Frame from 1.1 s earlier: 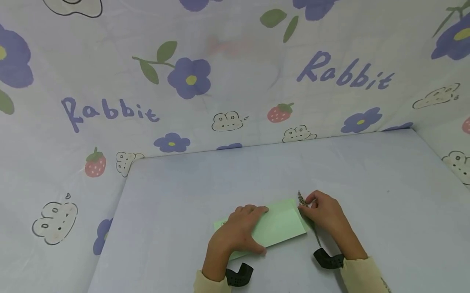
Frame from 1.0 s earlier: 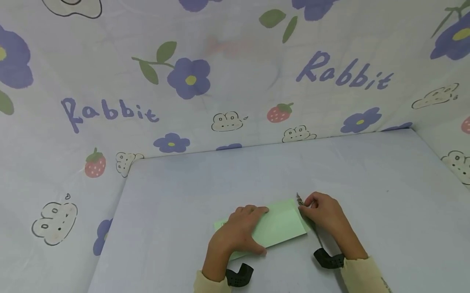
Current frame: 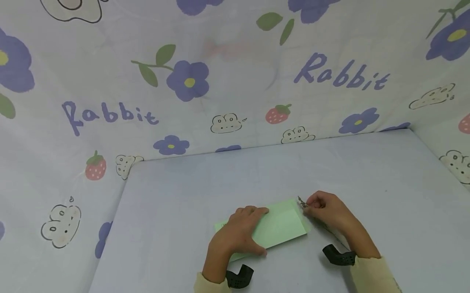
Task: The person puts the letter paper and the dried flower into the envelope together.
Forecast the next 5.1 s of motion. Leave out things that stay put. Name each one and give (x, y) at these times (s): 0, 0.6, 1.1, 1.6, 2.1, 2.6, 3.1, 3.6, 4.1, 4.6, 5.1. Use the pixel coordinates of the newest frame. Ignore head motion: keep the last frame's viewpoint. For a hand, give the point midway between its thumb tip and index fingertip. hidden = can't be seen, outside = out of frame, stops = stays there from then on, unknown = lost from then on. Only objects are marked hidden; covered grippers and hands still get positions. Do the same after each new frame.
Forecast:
dried flower sprig: (318, 220) (318, 205) (321, 193) (329, 191) (314, 193) (310, 197) (310, 198) stops
right hand: (303, 202) (314, 183) (325, 178) (335, 176) (321, 180) (315, 182) stops

